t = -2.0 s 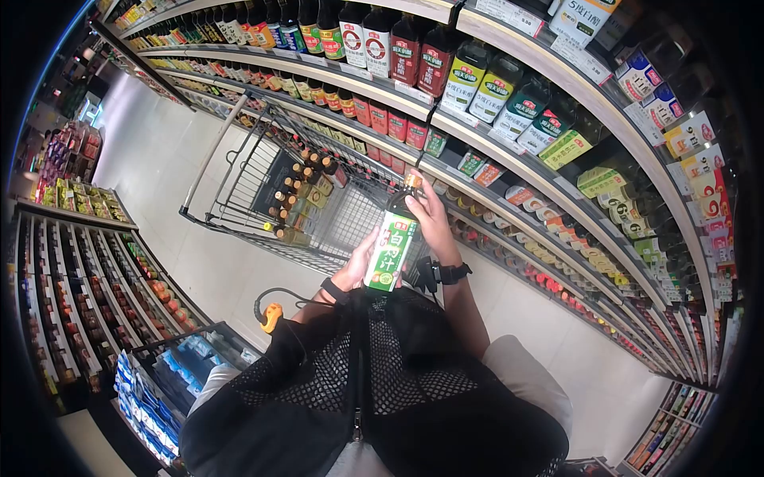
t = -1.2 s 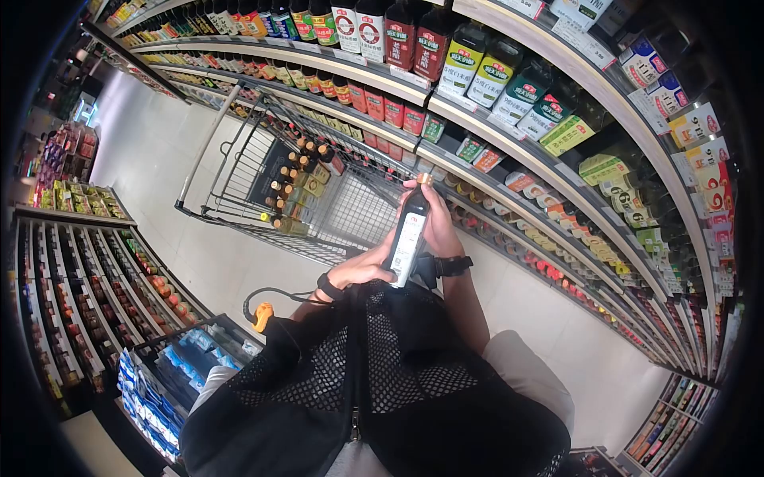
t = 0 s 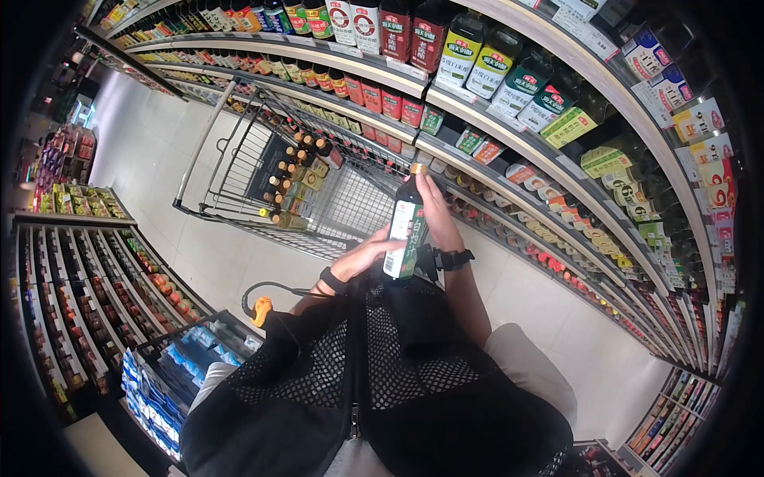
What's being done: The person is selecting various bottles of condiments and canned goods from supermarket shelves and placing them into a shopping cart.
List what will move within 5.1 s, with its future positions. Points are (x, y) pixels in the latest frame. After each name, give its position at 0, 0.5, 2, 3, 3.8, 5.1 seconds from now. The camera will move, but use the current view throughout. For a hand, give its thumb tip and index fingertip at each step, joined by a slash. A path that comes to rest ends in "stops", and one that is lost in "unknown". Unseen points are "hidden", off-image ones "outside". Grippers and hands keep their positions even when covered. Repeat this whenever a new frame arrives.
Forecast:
dark sauce bottle with green label: (405, 225) (390, 220) (387, 219) (353, 199) (339, 190) (333, 165)
metal wire shopping cart: (312, 182) (312, 182) (312, 182) (315, 177) (323, 184) (334, 195)
left hand: (403, 244)/(407, 222) (373, 208)/(398, 213) (369, 205)/(400, 219) (355, 190)/(339, 182) (333, 176)/(321, 171) (351, 267)/(345, 263)
right hand: (421, 173)/(408, 179) (416, 185)/(409, 173) (398, 217)/(404, 170) (414, 221)/(438, 201) (430, 236)/(438, 230) (431, 235)/(437, 219)

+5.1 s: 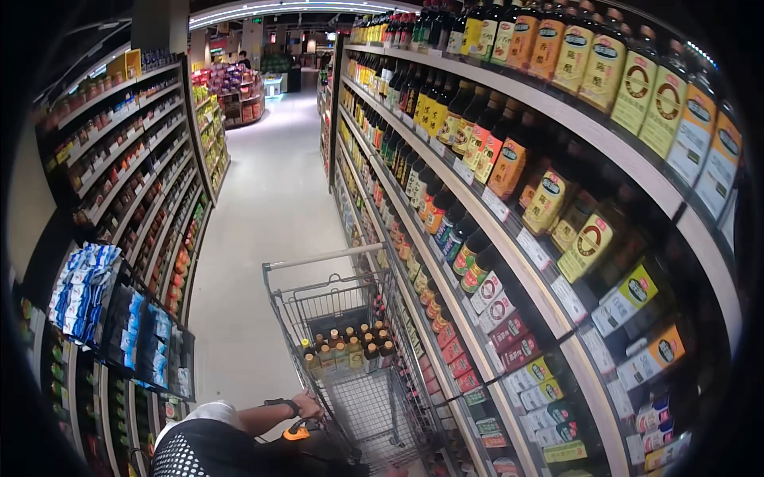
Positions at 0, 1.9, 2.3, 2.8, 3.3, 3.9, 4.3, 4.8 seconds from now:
metal wire shopping cart: (356, 372) (331, 350) (327, 334) (326, 320) (328, 314) stops
left hand: (317, 423)/(315, 417) (300, 394)/(296, 389) (291, 374)/(288, 370) (287, 359)/(284, 354) (286, 362)/(286, 357) (287, 369)/(285, 361) stops
right hand: (394, 453)/(407, 447) (357, 463)/(359, 463) (338, 440)/(339, 445) (334, 427)/(335, 431) (399, 387)/(397, 386) (460, 349)/(460, 351) (466, 345)/(463, 345) (464, 343)/(463, 348)

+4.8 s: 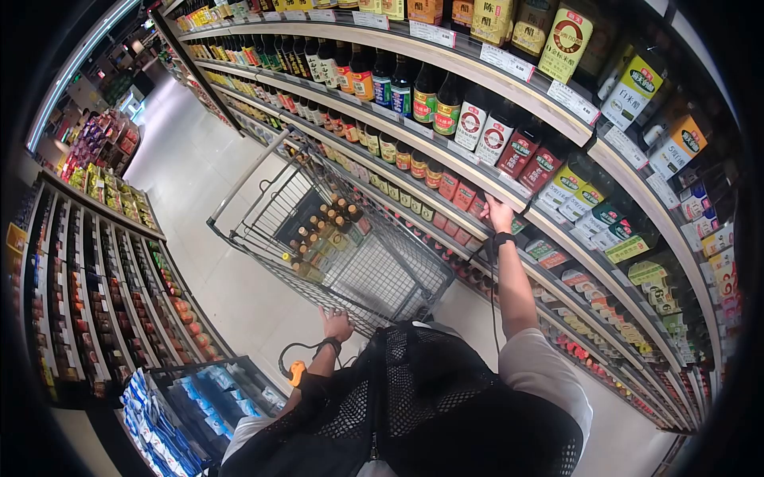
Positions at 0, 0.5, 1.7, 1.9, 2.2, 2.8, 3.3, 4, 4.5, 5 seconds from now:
dark vinegar bottle with red label: (485, 206) (483, 217) (379, 289) (377, 286) (377, 289) (379, 289) (384, 288) (400, 286) (353, 250) (349, 238)
left hand: (353, 323)/(345, 317) (350, 321)/(344, 317) (359, 276)/(391, 276) (355, 274)/(385, 272) (357, 276)/(386, 273) (359, 277)/(386, 274) (382, 287)/(393, 276) (413, 284)/(397, 275) (355, 248)/(346, 242) (355, 242)/(342, 240)
right hand: (486, 192)/(487, 196) (473, 212)/(484, 210) (404, 301)/(403, 250) (400, 301)/(399, 250) (399, 317)/(384, 272) (401, 308)/(398, 263) (399, 284)/(405, 249) (406, 276)/(401, 253) (454, 266)/(462, 258) (457, 264)/(460, 263)

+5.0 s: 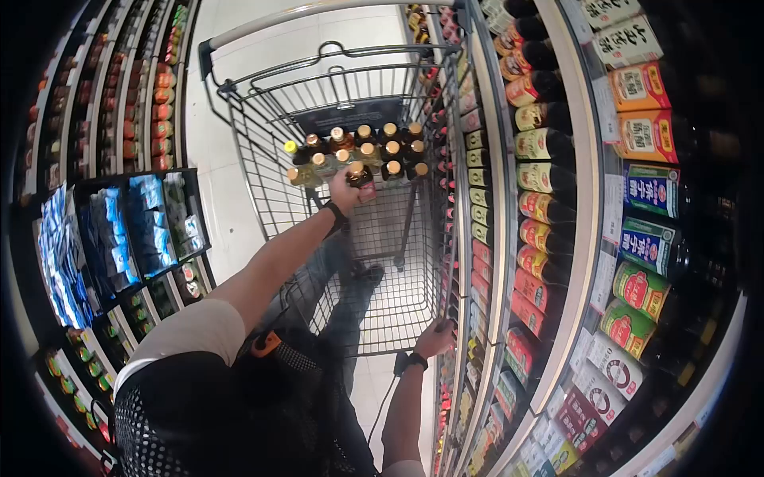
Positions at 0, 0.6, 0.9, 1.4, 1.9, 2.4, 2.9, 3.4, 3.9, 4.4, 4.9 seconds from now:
dark vinegar bottle with red label: (359, 180) (341, 180) (334, 174) (342, 161) (344, 176) (357, 216) stops
clear bottle of orange-red vinegar: (534, 290) (534, 290) (534, 290) (534, 290) (534, 290) (534, 290) (534, 290) (521, 288) (498, 299) (468, 421) (391, 398)
metal wire shopping cart: (358, 203) (360, 196) (352, 193) (346, 185) (345, 198) (352, 217) (341, 200) (344, 193) (341, 192) (353, 266) (353, 266)
left hand: (362, 190)/(349, 171) (340, 186)/(345, 168) (335, 181)/(338, 164) (346, 174)/(332, 159) (336, 182)/(335, 165) (283, 307)/(282, 291) (286, 308)/(282, 295) (286, 301)/(284, 291) (287, 301)/(286, 293) (350, 340)/(355, 334) (382, 371)/(397, 385)
right hand: (435, 318)/(437, 320) (420, 311)/(425, 311) (418, 309)/(422, 309) (422, 308)/(427, 309) (418, 320)/(423, 322) (415, 301)/(427, 295) (518, 280)/(523, 276) (539, 276)/(533, 266) (501, 282)/(515, 280) (482, 415)/(495, 408) (435, 390)/(454, 373)

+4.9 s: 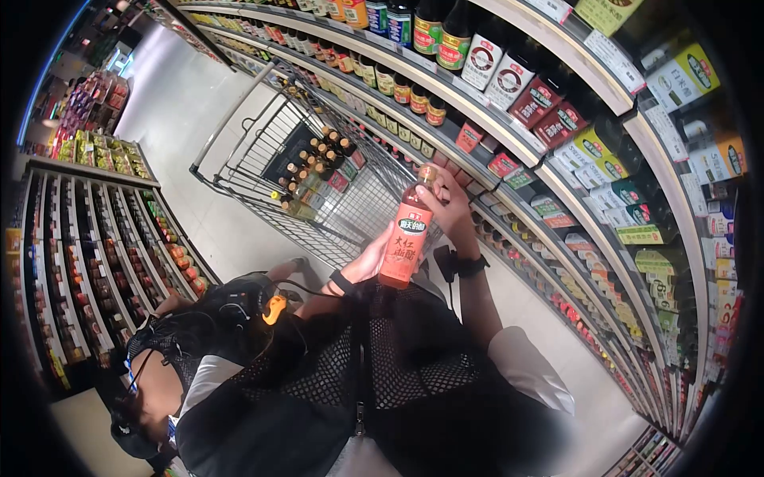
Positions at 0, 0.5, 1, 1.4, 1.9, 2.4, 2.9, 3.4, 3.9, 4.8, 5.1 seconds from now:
clear bottle of orange-red vinegar: (408, 234) (441, 250) (453, 335) (467, 377) (475, 398) (461, 394) (455, 393) (452, 399) (452, 377) (445, 366) (432, 355)
metal wire shopping cart: (328, 185) (328, 185) (341, 164) (341, 173) (363, 179) (380, 215) (374, 228) (386, 250) (386, 264) (387, 268) (393, 271)
left hand: (387, 219)/(419, 234) (432, 236)/(449, 257) (402, 262)/(402, 257) (390, 266)/(388, 269) (406, 267)/(400, 270) (400, 292)/(414, 287) (401, 303)/(400, 294) (399, 329)/(424, 324) (334, 212)/(342, 196) (315, 212)/(315, 195) (327, 211)/(322, 199)
right hand: (421, 195)/(426, 178) (468, 237)/(479, 221) (482, 341)/(497, 336) (494, 387)/(505, 379) (498, 410)/(506, 401) (486, 405)/(496, 397) (482, 403)/(493, 393) (480, 409)/(488, 398) (479, 384)/(495, 374) (455, 372)/(474, 374) (449, 362)/(465, 363)

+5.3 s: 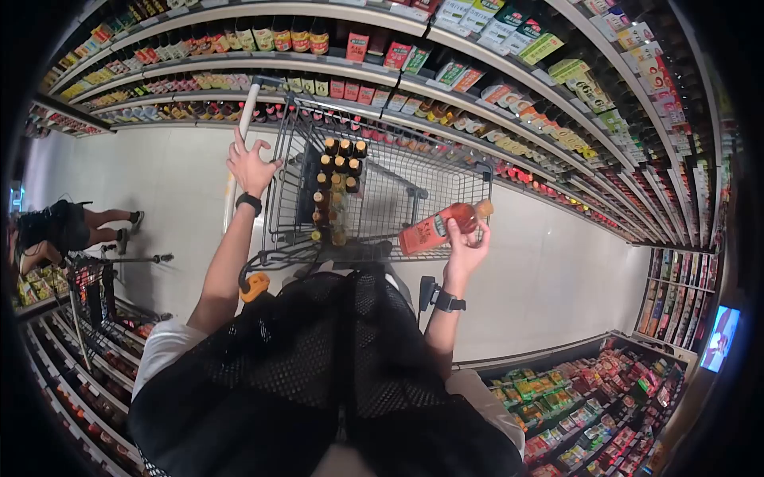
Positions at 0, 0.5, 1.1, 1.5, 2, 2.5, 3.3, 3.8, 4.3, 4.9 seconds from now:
clear bottle of orange-red vinegar: (443, 228) (431, 208) (416, 216) (417, 215) (411, 208) (408, 208) (415, 196) (415, 196) hidden hidden
metal wire shopping cart: (364, 187) (396, 187) (416, 183) (428, 179) (434, 184) (439, 181) (439, 186) (429, 193) (451, 193) (485, 205)
left hand: (277, 162)/(265, 152) (301, 158)/(291, 150) (321, 147)/(309, 141) (333, 147)/(322, 140) (350, 147)/(335, 139) (359, 142)/(343, 134) (317, 161)/(316, 115) (325, 168)/(329, 117) (362, 173)/(363, 122) (417, 196)/(401, 169)
right hand: (451, 222)/(473, 218) (422, 213)/(433, 199) (413, 209)/(423, 207) (419, 210)/(424, 219) (414, 205)/(416, 217) (408, 200)/(406, 213) (426, 207)/(428, 209) (427, 244)/(432, 243) (441, 241)/(453, 242) (475, 252)/(486, 252)

